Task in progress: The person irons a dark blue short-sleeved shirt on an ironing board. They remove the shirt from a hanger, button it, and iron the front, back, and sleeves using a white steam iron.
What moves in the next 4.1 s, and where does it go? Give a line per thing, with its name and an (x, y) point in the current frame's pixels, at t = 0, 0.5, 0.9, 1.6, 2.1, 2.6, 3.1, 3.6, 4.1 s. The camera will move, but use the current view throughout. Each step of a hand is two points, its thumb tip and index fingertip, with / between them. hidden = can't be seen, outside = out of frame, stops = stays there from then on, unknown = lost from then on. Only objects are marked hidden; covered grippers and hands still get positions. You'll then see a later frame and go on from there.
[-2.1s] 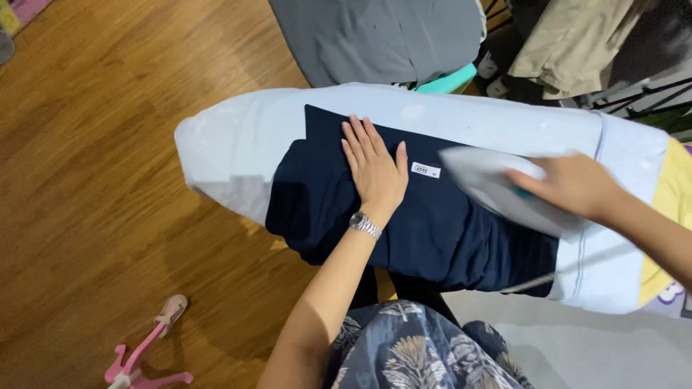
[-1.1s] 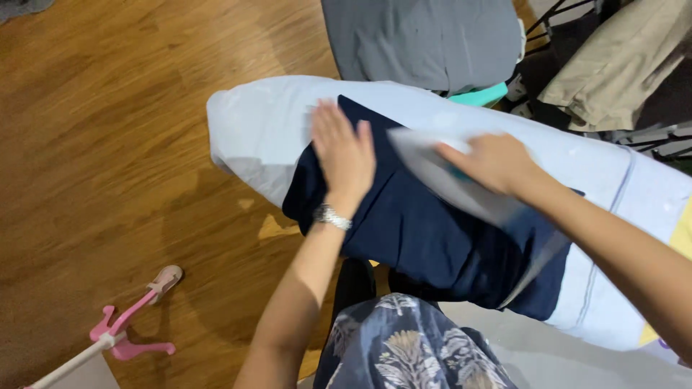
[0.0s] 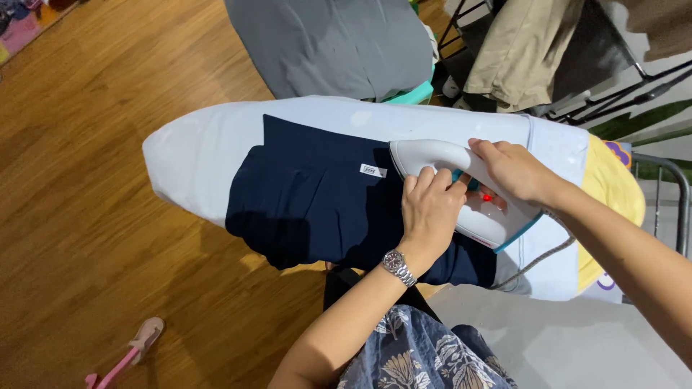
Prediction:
white steam iron: (467, 191) (419, 174) (281, 148) (601, 228) (588, 227) (592, 234) stops
dark blue short-sleeved shirt: (351, 207) (351, 207) (351, 207) (351, 207) (380, 207) (374, 223) (436, 262) (462, 254) (510, 239)
left hand: (465, 197)/(469, 175) (237, 157)/(239, 154) (241, 153)/(214, 134) (415, 153)/(409, 129) (443, 168)/(440, 154) (302, 213)/(306, 159) (356, 261)/(380, 229) unknown
right hand: (475, 141)/(476, 178) (405, 161)/(420, 156) (239, 122)/(276, 121) (602, 202)/(609, 223) (598, 205)/(599, 226) (435, 236)/(473, 219) (584, 253)/(573, 236) unknown

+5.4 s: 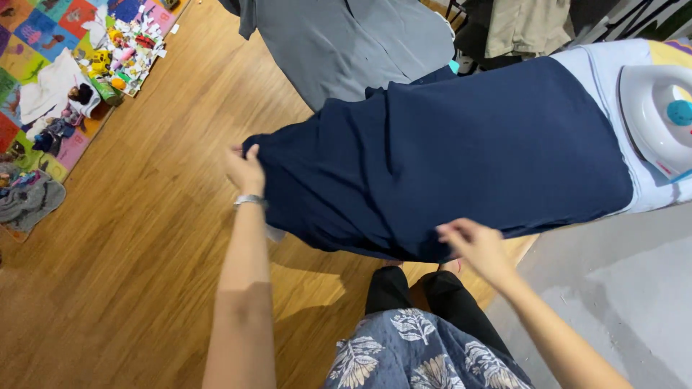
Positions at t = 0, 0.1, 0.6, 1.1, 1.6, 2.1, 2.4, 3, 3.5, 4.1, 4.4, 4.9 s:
dark blue short-sleeved shirt: (443, 162) (450, 164) (458, 161) (463, 152) (481, 149) (523, 154) (530, 143) (480, 160) (483, 150) (489, 152) (485, 149) (490, 145)
left hand: (260, 147)/(245, 150) (256, 154)/(238, 159) (403, 100)/(396, 89) (516, 27)/(513, 21) (488, 63)/(495, 51) (550, 38)/(558, 26) (452, 58)/(452, 40) (331, 126)/(321, 129) (363, 99)/(357, 102) (338, 99)/(335, 96) (358, 92)/(373, 66) (403, 125)/(421, 113)
right hand: (443, 229)/(444, 230) (495, 220)/(490, 217) (512, 225)/(513, 231) (589, 216)/(584, 219) (546, 225)/(568, 221) (676, 223)/(671, 242) (577, 218)/(585, 221) (369, 264)/(381, 270) (521, 167)/(535, 147) (561, 165)/(578, 148) (559, 165)/(575, 150) (455, 73)/(449, 63)

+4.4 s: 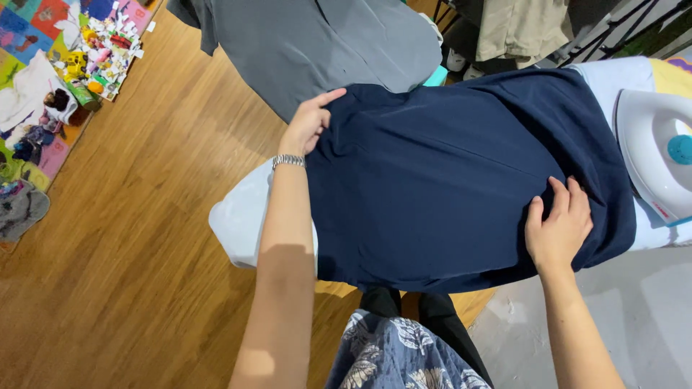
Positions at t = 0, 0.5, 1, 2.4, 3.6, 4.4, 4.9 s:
dark blue short-sleeved shirt: (460, 182) (463, 182) (461, 186) (435, 185) (444, 217) (436, 225) (435, 256)
left hand: (326, 121)/(340, 91) (372, 160)/(389, 147) (311, 117)/(306, 116) (409, 300)/(412, 297) (462, 360)/(455, 353) (430, 312)/(426, 296) (421, 387)/(415, 377)
right hand: (536, 199)/(553, 183) (423, 103)/(417, 92) (490, 123)/(492, 115) (446, 264)/(445, 273) (465, 299)/(462, 290) (479, 319)/(490, 319) (514, 368)/(519, 365)

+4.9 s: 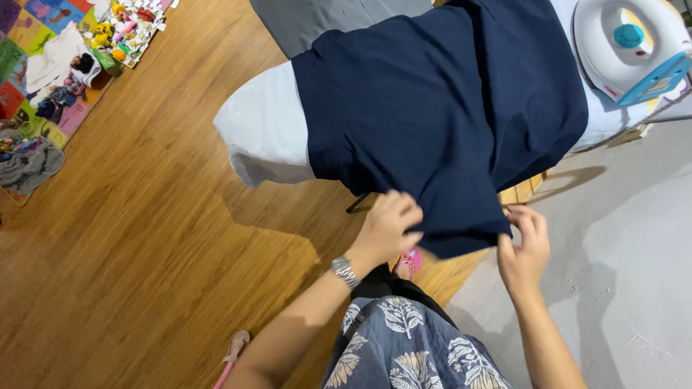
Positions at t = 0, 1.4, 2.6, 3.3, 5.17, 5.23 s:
dark blue short-sleeved shirt: (438, 113) (445, 95) (457, 121) (458, 110) (473, 92) (469, 96)
left hand: (420, 236)/(416, 222) (330, 165)/(321, 158) (329, 57)/(320, 53) outside (339, 104)/(329, 121) (338, 91)/(329, 112)
right hand: (505, 228)/(509, 219) (417, 182)/(422, 182) (561, 41)/(568, 41) (533, 148)/(543, 153) unknown

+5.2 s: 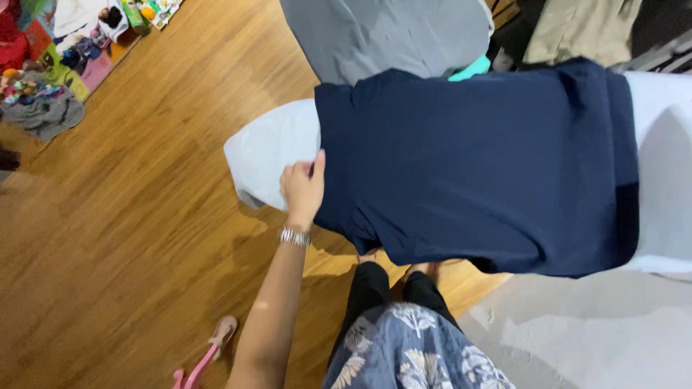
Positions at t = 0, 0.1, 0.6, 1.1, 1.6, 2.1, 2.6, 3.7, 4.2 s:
white steam iron: hidden hidden (399, 197) (392, 160) (406, 201) (404, 192) (387, 153) (545, 210) (428, 193)
dark blue short-sleeved shirt: (476, 171) (471, 175) (466, 160) (472, 155) (441, 153) (441, 153) (441, 153) (450, 170) (454, 161)
left hand: (324, 157)/(313, 167) (325, 142)/(315, 157) (332, 113)/(323, 105) (348, 83)/(346, 88) (332, 108)/(314, 114) (327, 151)/(327, 166) (318, 150)/(317, 155) (318, 181)/(303, 194) (325, 137)/(304, 153)

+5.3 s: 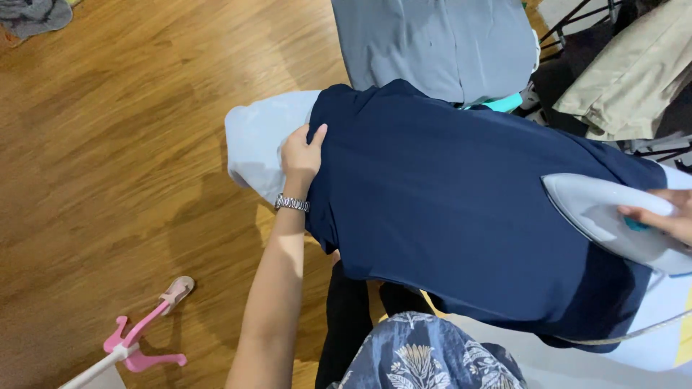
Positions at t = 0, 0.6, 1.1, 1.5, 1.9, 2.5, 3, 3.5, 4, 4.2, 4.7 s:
white steam iron: (622, 221) (453, 185) (477, 243) (510, 276) (507, 271) (617, 304) (470, 188) outside outside outside outside
dark blue short-sleeved shirt: (476, 207) (475, 212) (474, 203) (469, 206) (473, 205) (468, 209) (468, 209) (468, 209) (445, 191) (453, 191) (451, 184)
left hand: (324, 126)/(315, 132) (325, 178)/(314, 184) (322, 162)/(313, 158) (320, 162)/(309, 161) (316, 157)/(302, 155) (407, 187)/(395, 149) (373, 162)/(359, 129) (402, 170)/(391, 137) (299, 144)/(272, 142) (304, 140)/(290, 141) (636, 251)/(636, 254)
right hand: (617, 212)/(613, 207) (424, 160)/(452, 169) (467, 238)/(482, 222) (500, 259)/(528, 250) (502, 267)/(514, 248) (603, 290)/(605, 284) (418, 161)/(442, 166) (678, 271)/(684, 305) outside outside (573, 284)/(586, 281)

